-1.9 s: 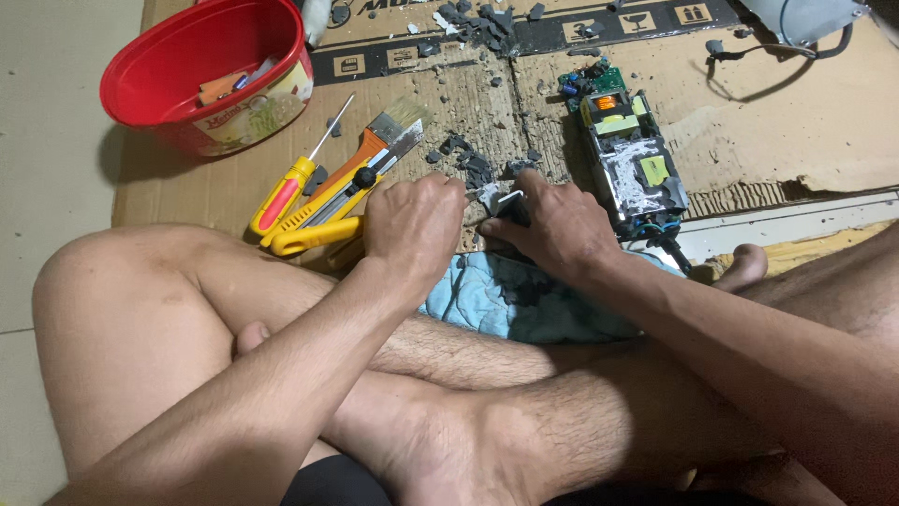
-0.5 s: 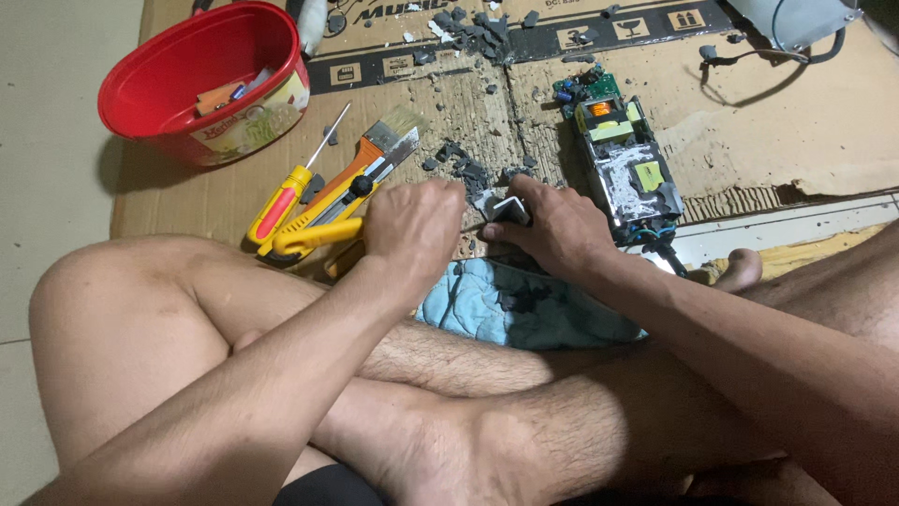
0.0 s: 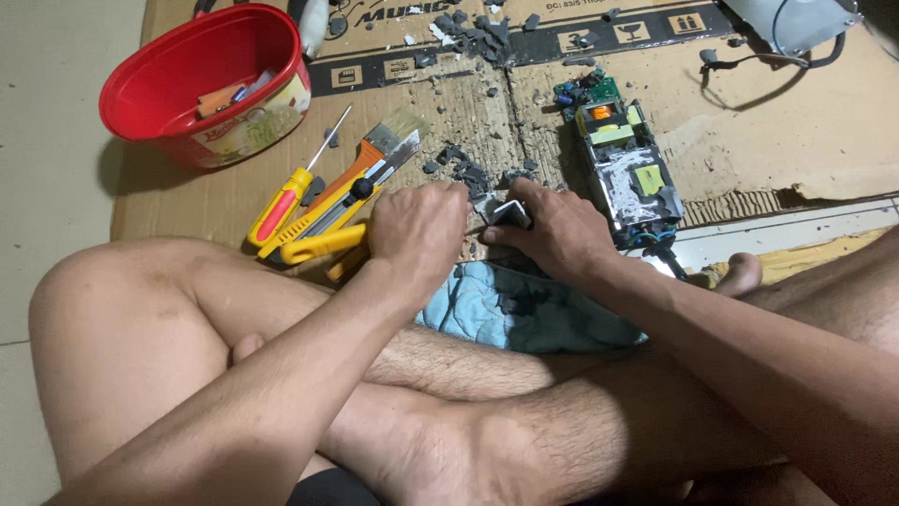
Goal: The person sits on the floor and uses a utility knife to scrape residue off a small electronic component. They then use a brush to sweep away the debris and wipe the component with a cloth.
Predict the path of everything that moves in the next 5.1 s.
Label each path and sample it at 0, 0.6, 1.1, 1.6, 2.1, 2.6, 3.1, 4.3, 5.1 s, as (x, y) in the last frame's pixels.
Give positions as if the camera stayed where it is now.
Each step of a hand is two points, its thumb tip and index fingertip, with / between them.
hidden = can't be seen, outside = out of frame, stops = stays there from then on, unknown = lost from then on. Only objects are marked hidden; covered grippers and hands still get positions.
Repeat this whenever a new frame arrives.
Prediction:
yellow-handled knife: (341, 240) (338, 251) (315, 218) (320, 222) (329, 224) (321, 249) stops
small gray electronic component: (508, 214) (509, 218) (502, 212) (502, 212) (501, 214) (503, 222) (505, 234) (507, 227) (507, 216)
left hand: (439, 218)/(449, 223) (438, 238)/(451, 246) (449, 206)/(437, 213) (454, 213)/(439, 220) (459, 240)/(444, 244) (447, 214)/(446, 218) (450, 219)/(445, 225) (451, 212)/(437, 224) (453, 210)/(441, 222)
right hand: (482, 234)/(508, 212) (483, 242)/(508, 218) (499, 235)/(504, 198) (499, 235)/(507, 201) (500, 228)/(507, 200) (521, 196)/(510, 218) (477, 265)/(505, 227) (503, 215)/(521, 207) (494, 240)/(514, 213)

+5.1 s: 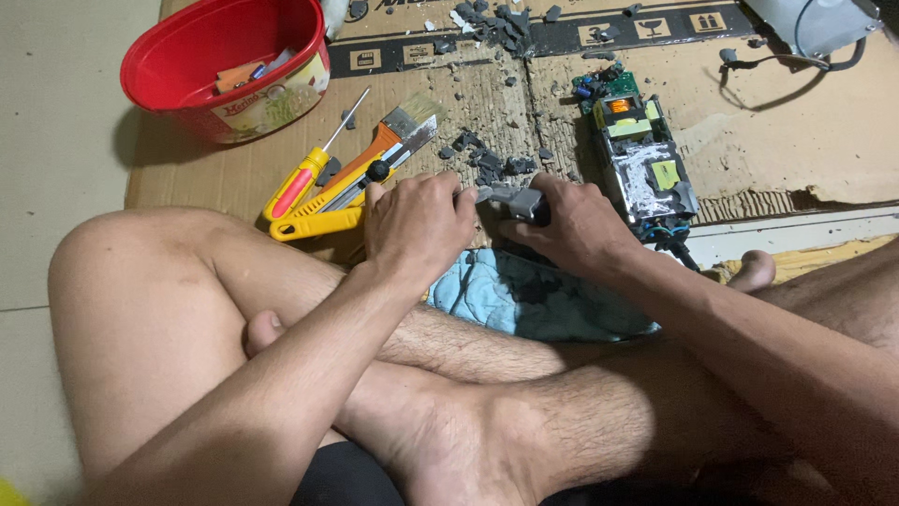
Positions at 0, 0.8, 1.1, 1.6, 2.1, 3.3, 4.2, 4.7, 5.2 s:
left hand: (472, 193)/(458, 206) (472, 193)/(458, 208) (469, 194)/(457, 207) (477, 194)/(460, 215) (480, 194)/(469, 213) (469, 180)/(459, 202) (478, 192)/(466, 211) (492, 194)/(477, 211) (491, 183)/(474, 203)

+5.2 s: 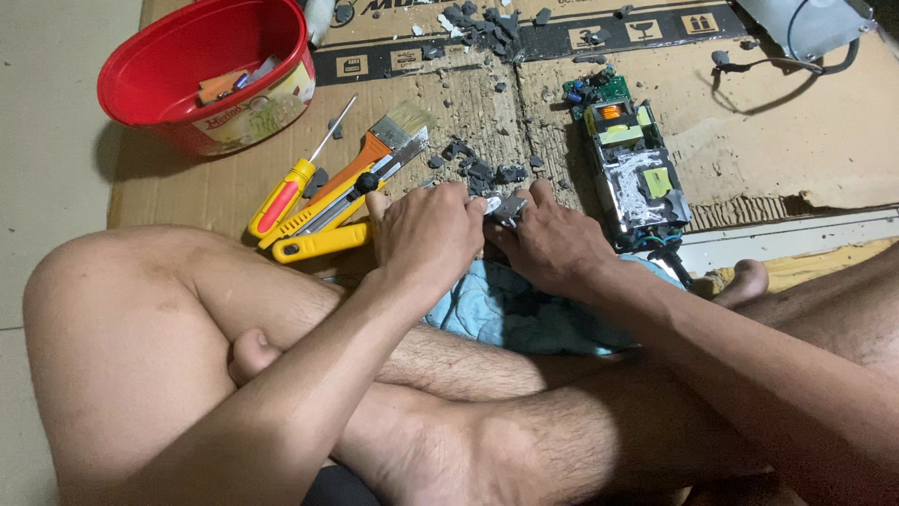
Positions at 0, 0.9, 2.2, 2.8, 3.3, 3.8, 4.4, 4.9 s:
yellow-handled knife: (343, 239) (336, 224) (358, 213) (355, 221) (354, 209) (351, 216) (350, 228) (338, 246)
small gray electronic component: (507, 209) (518, 203) (514, 181) (515, 180) (514, 182) (514, 181) (518, 178) (510, 206)
left hand: (480, 196)/(464, 215) (470, 195)/(463, 213) (485, 177)/(472, 191) (483, 185)/(472, 197) (483, 179)/(472, 198) (484, 181)/(476, 202) (480, 179)/(473, 201) (455, 202)/(448, 215)
right hand: (493, 232)/(521, 217) (498, 237)/(522, 198) (527, 195)/(527, 192) (529, 193)/(529, 194) (524, 200)/(528, 198) (525, 199)/(528, 194) (525, 194)/(529, 193) (517, 228)/(528, 229)

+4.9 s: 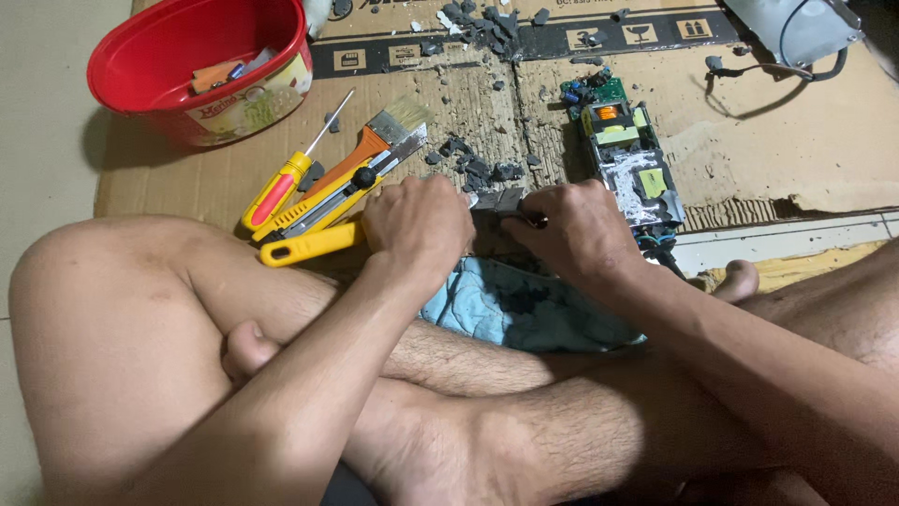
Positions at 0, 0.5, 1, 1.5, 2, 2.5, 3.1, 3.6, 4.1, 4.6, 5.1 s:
yellow-handled knife: (334, 240) (338, 252) (347, 259) (349, 255) (348, 257) (351, 257) (345, 256) (352, 249) (356, 255) (354, 257) (354, 264)
left hand: (453, 198)/(445, 212) (455, 214)/(448, 231) (463, 209)/(457, 229) (471, 197)/(451, 215) (476, 202)/(452, 223) (474, 200)/(451, 225) (471, 202)/(451, 222) (476, 202)/(457, 220) (480, 205)/(460, 222) (479, 207)/(463, 231) (474, 202)/(456, 218)

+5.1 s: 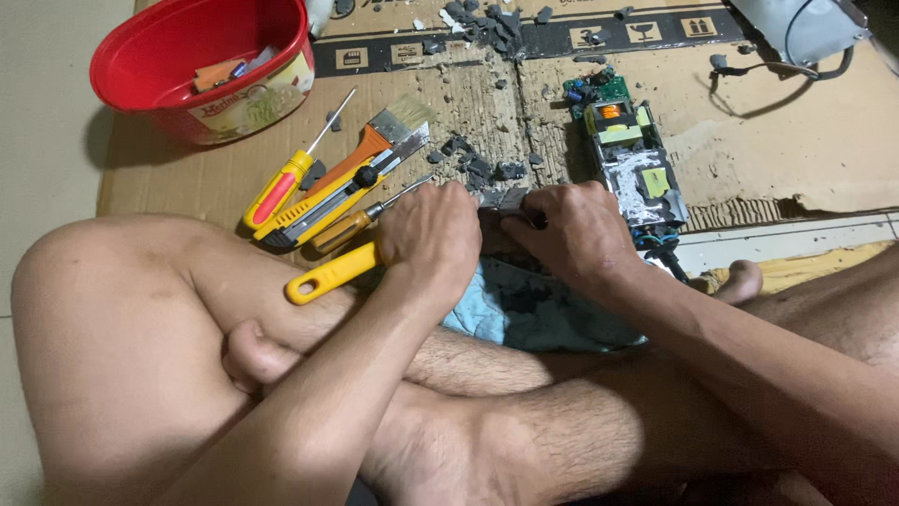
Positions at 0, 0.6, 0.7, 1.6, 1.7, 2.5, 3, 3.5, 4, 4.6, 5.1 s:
yellow-handled knife: (354, 263) (367, 259) (364, 251) (358, 265) (357, 263) (318, 241) (300, 236) (312, 241) (313, 251) (467, 283) (467, 283)
small gray electronic component: (511, 202) (516, 204) (516, 201) (512, 202) (513, 202) (518, 184) (509, 190) (506, 183) (528, 169) (535, 177) (535, 196)
left hand: (475, 200)/(456, 216) (497, 201)/(475, 217) (480, 204)/(463, 217) (483, 216)/(467, 233) (489, 212)/(468, 230) (465, 230)/(459, 234) (458, 184)/(452, 193) (463, 184)/(456, 195) (454, 210)/(441, 215) (373, 184)/(341, 175) (369, 178)/(347, 180)
right hand: (516, 221)/(533, 232) (511, 221)/(530, 230) (516, 221)/(536, 228) (513, 227)/(533, 237) (510, 226)/(531, 234) (541, 174)/(541, 142) (526, 192)/(521, 185) (509, 192)/(509, 171) (526, 188)/(547, 162) (555, 160)/(523, 152) (545, 169)/(527, 177)

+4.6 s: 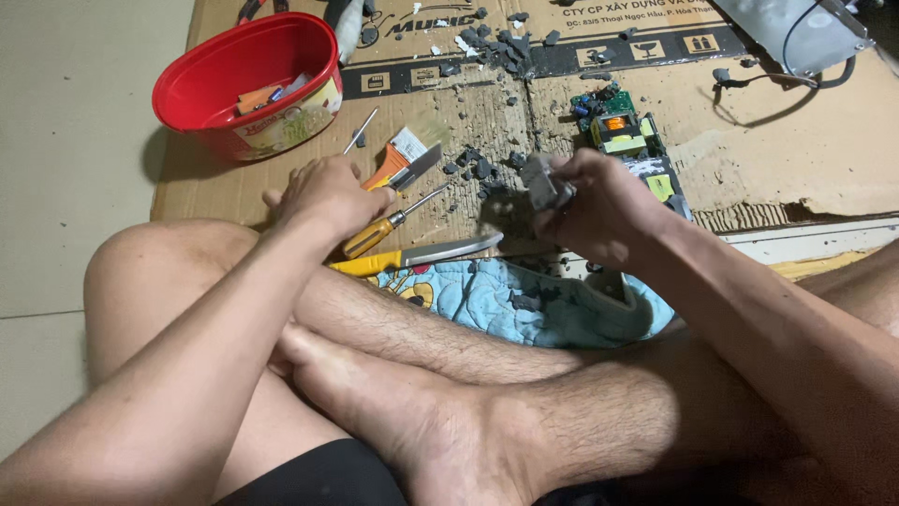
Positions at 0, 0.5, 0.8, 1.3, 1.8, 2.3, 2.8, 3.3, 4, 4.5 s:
small gray electronic component: (542, 184) (544, 203) (570, 218) (578, 210) (587, 203) (594, 220) (571, 205) (539, 213) (546, 187) (553, 201)
orange-handled paintbrush: (395, 159) (388, 157) (552, 187) (532, 184) (553, 189) (552, 211) (498, 195) (497, 197) (469, 187) (489, 196)
left hand: (393, 192)/(364, 185) (389, 187)/(370, 190) (527, 201)/(525, 216) (499, 206)/(501, 225) (529, 221)/(526, 222) (520, 233)/(517, 248) (463, 222)/(468, 232) (467, 212)/(478, 211) (444, 208)/(449, 206) (462, 211)/(452, 190)
right hand: (561, 168)/(532, 162) (552, 177)/(536, 186) (555, 172)/(537, 186) (570, 183)/(560, 195) (569, 168)/(556, 177) (586, 174)/(564, 170) (558, 157)/(541, 170) (552, 198)/(540, 177) (561, 183)/(555, 175) (573, 181)/(549, 193)

